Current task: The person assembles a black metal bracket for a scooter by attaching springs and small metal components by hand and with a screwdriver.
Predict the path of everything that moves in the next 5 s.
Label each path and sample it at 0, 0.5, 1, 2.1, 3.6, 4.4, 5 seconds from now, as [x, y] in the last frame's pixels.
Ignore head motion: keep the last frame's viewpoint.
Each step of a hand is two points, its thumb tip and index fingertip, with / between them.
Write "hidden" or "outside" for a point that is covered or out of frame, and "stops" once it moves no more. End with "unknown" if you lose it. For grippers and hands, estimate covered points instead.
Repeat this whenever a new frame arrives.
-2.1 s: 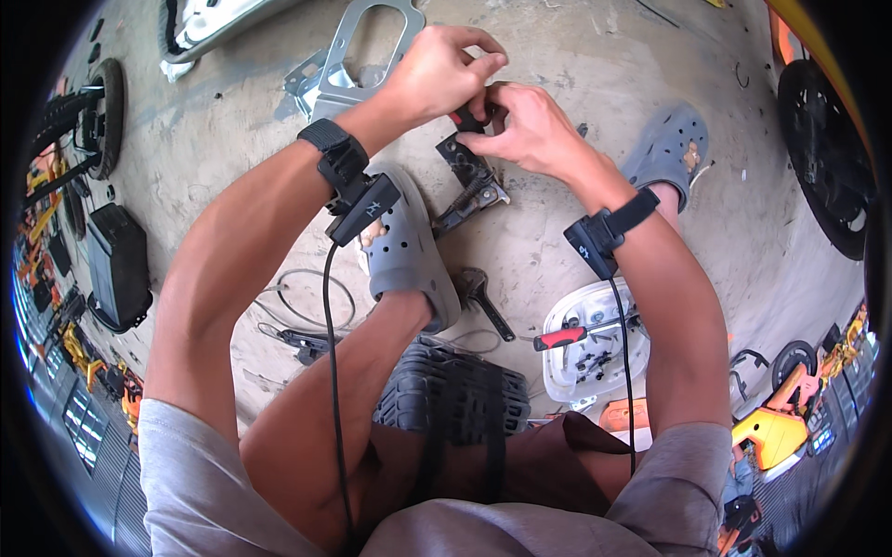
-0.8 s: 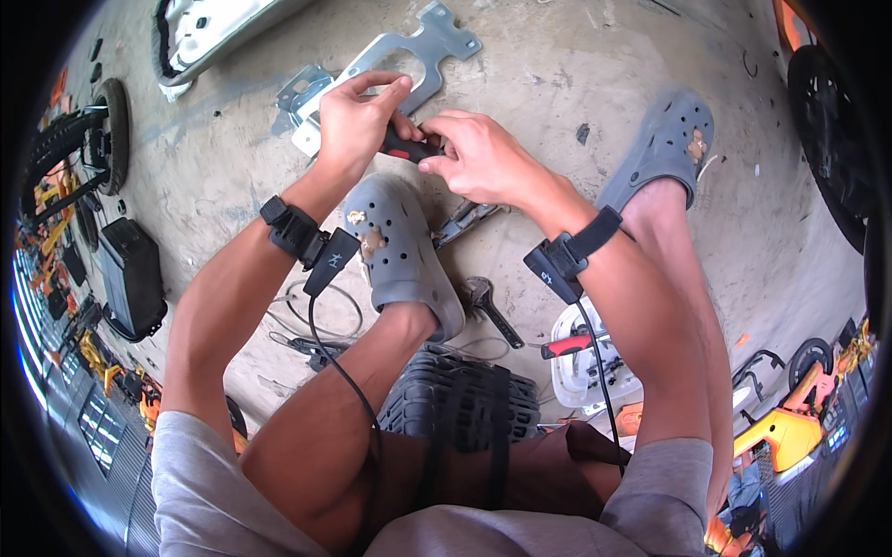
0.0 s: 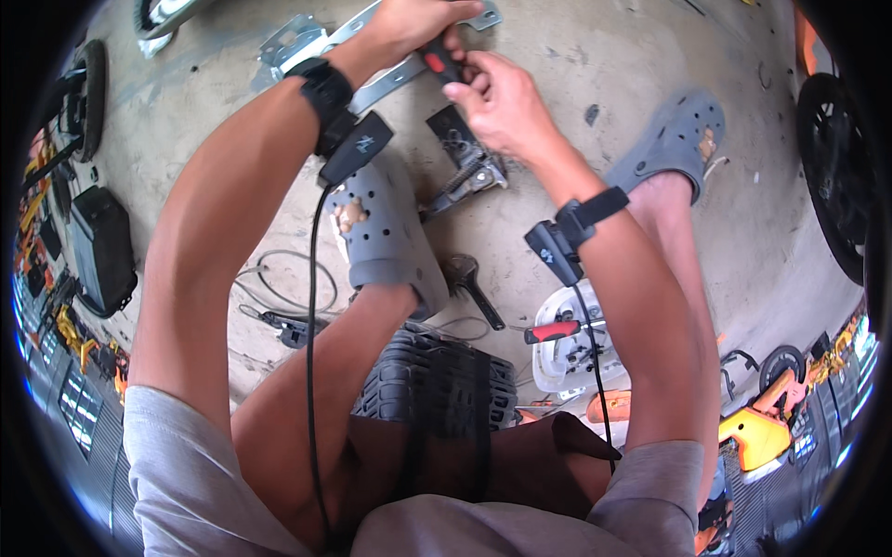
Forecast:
black and red screwdriver: [449, 70] [446, 80] [447, 85] outside hidden [394, 188] [395, 181]
left hand: [486, 9]/[481, 17] [482, 16]/[475, 18] [477, 16]/[475, 18] outside [360, 463]/[318, 408] [386, 207]/[358, 197] [387, 203]/[367, 181]
right hand: [451, 94]/[464, 77] [446, 97]/[459, 84] [443, 96]/[461, 67] outside [340, 392]/[338, 373] [489, 166]/[494, 162] [461, 183]/[452, 197]

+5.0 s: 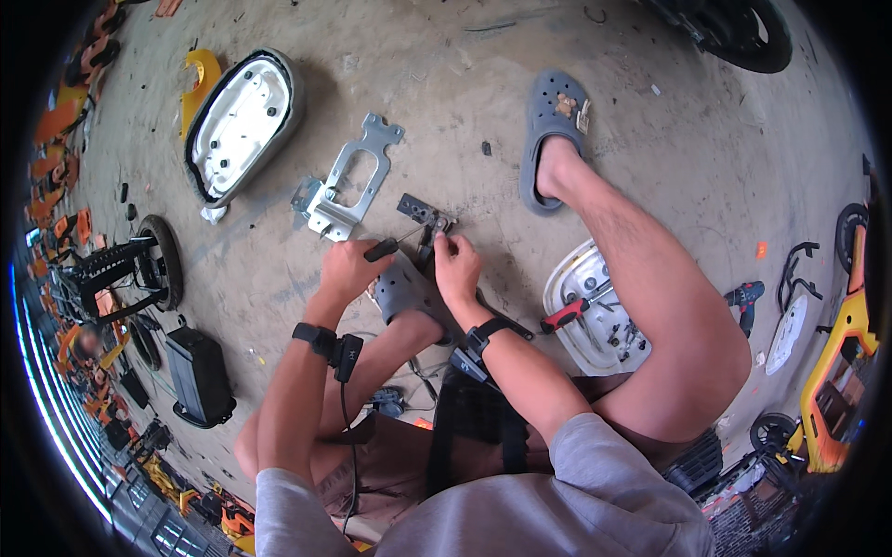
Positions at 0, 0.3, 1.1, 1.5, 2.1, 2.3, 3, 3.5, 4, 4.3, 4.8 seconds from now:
black and red screwdriver: [393, 245] [417, 240] [403, 233] [412, 219] hidden hidden hidden hidden hidden hidden hidden
left hand: [391, 258]/[378, 253] [413, 251]/[401, 247] [394, 251]/[387, 235] [400, 231]/[394, 219] [417, 238]/[417, 237] [416, 225]/[420, 222] [424, 225]/[425, 222] [421, 228]/[424, 225] [420, 228]/[423, 224] [419, 226]/[422, 222] [415, 231]/[414, 229]
right hand: [438, 233]/[441, 247] [424, 235]/[414, 258] [429, 230]/[435, 228] [429, 229]/[437, 225] unknown

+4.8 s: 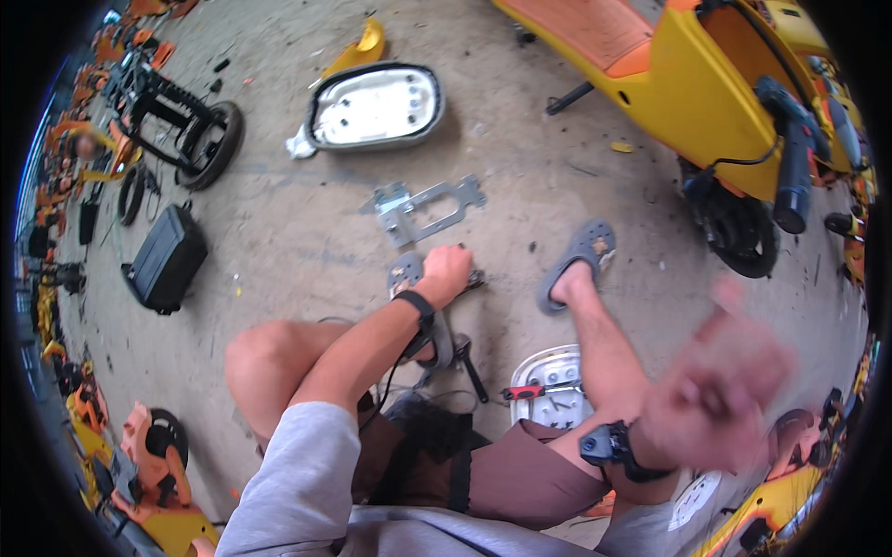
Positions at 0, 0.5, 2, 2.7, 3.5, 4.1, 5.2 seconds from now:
black and red screwdriver: hidden hidden [458, 262] [451, 269] [463, 267] [480, 254] [482, 238]
metal coil spring: hidden [641, 244] [531, 234] hidden hidden [466, 280] [466, 280]
left hand: [456, 270]/[455, 269] [460, 275]/[455, 270] [456, 274]/[458, 255] [443, 243]/[449, 261] [445, 239]/[448, 263] [475, 218]/[472, 242] [502, 192]/[492, 208]
right hand: [793, 344]/[718, 397] [681, 234]/[678, 236] [524, 240]/[528, 222] [466, 280]/[475, 272] [463, 276]/[477, 270] [468, 292]/[478, 294] [473, 246]/[482, 242]

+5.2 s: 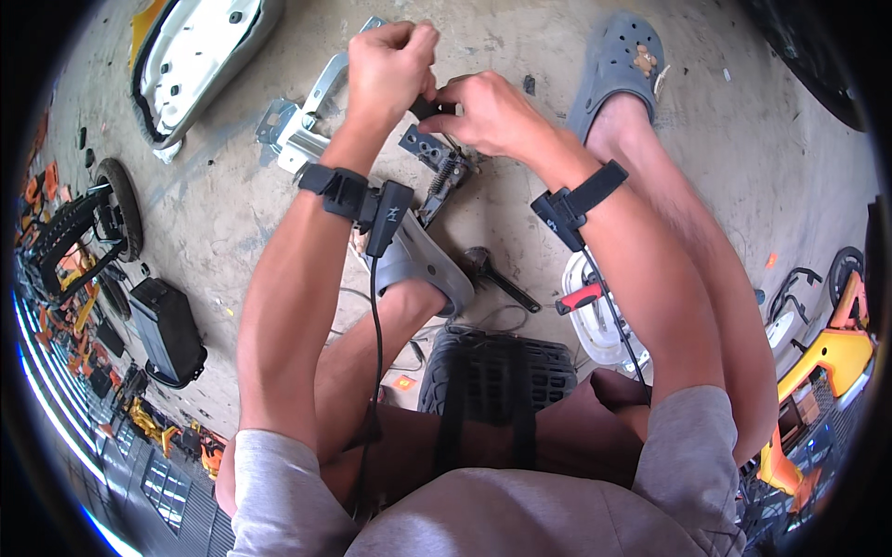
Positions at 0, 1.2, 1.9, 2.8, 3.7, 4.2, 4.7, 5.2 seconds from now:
black and red screwdriver: [433, 114] [425, 111] [424, 105] [434, 93] [361, 87] [494, 86] hidden outside
left hand: [429, 28]/[425, 62] [439, 26]/[426, 58] [433, 25]/[421, 54] [445, 31]/[427, 57] [340, 28]/[346, 49] outside [82, 402]/[94, 371] [458, 535]/[466, 500]
right hand: [427, 132]/[441, 113] [466, 151]/[468, 141] [474, 153]/[475, 147] [400, 92]/[411, 71] [336, 103]/[353, 81] [289, 19]/outside unknown

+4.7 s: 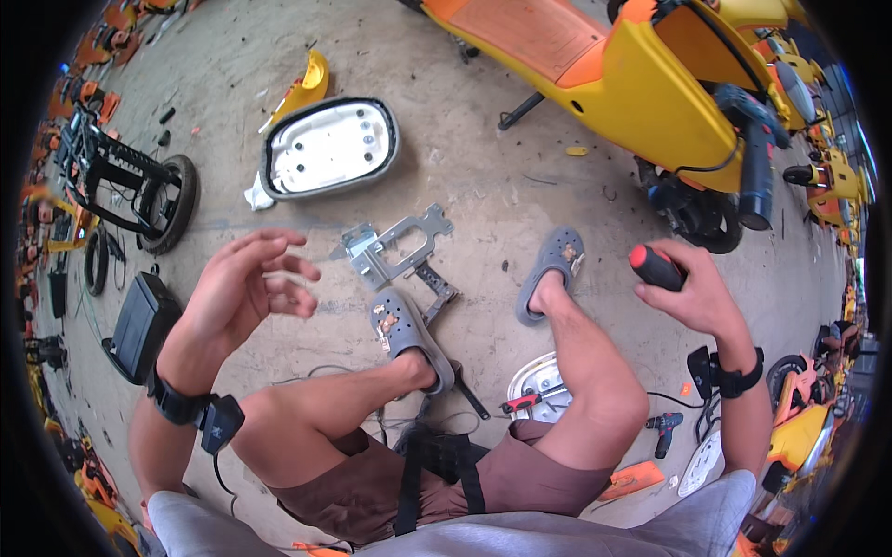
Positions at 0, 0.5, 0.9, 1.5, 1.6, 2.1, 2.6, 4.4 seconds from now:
black and red screwdriver: [659, 270] [538, 493] [460, 449] [240, 335] [202, 343] [190, 350] [228, 331] [363, 396]
black metal kickstand bracket: [442, 294] [442, 294] [442, 294] [442, 294] [430, 306] [436, 314] stops
metal coil spring: hidden hidden hidden hidden hidden hidden [444, 259] [443, 348]
left hand: [280, 240]/[301, 242] [461, 482]/[466, 457] [451, 459]/[460, 456] [233, 317]/[256, 314] [192, 334]/[211, 320] [172, 352]/[195, 325] [214, 320]/[237, 297] [397, 399]/[398, 391]
right hand: [641, 293]/[644, 261] [561, 486]/[542, 458] [517, 381]/[495, 382] [451, 310]/[452, 311] [435, 292]/[438, 288] [418, 271]/[425, 255] [454, 257]/[461, 260] [459, 312]/[447, 322]

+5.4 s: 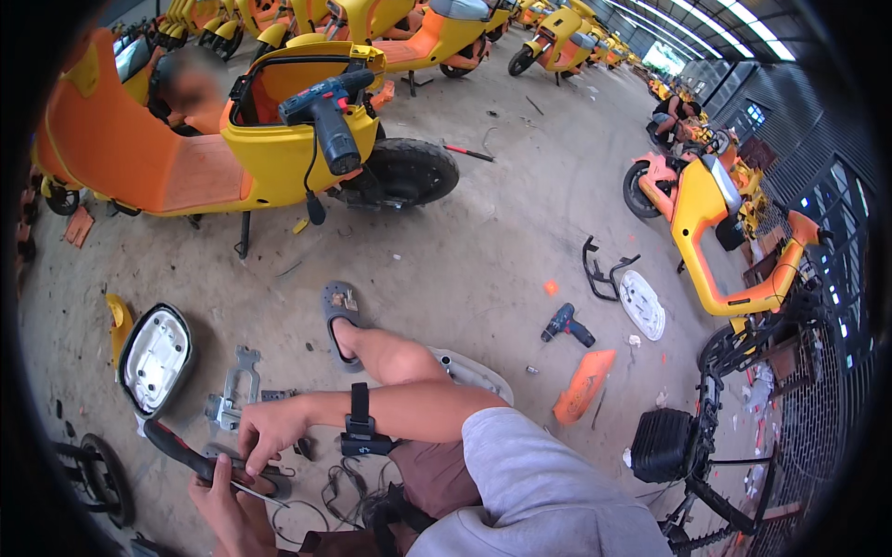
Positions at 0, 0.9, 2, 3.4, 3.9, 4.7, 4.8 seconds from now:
black and red screwdriver: [213, 473] [204, 487] [205, 496] [217, 485] [220, 485] [233, 442] [231, 422]
black metal kickstand bracket: [295, 425] [295, 425] [292, 403] [274, 414] [266, 417] stops
metal coil spring: hidden [302, 399] hidden [313, 400] [315, 416] hidden hidden
left hand: [221, 453]/[227, 460] [201, 473]/[210, 475] [204, 485]/[211, 481] [217, 474]/[226, 466] [221, 474]/[229, 467] [252, 442]/[249, 441] [241, 429]/[236, 429]
right hand: [256, 473]/[257, 469] [290, 390]/[288, 396] [304, 406]/[302, 388] [304, 383]/[307, 382] [309, 404]/[313, 402] [175, 395]/[180, 408] [180, 381]/[190, 392]

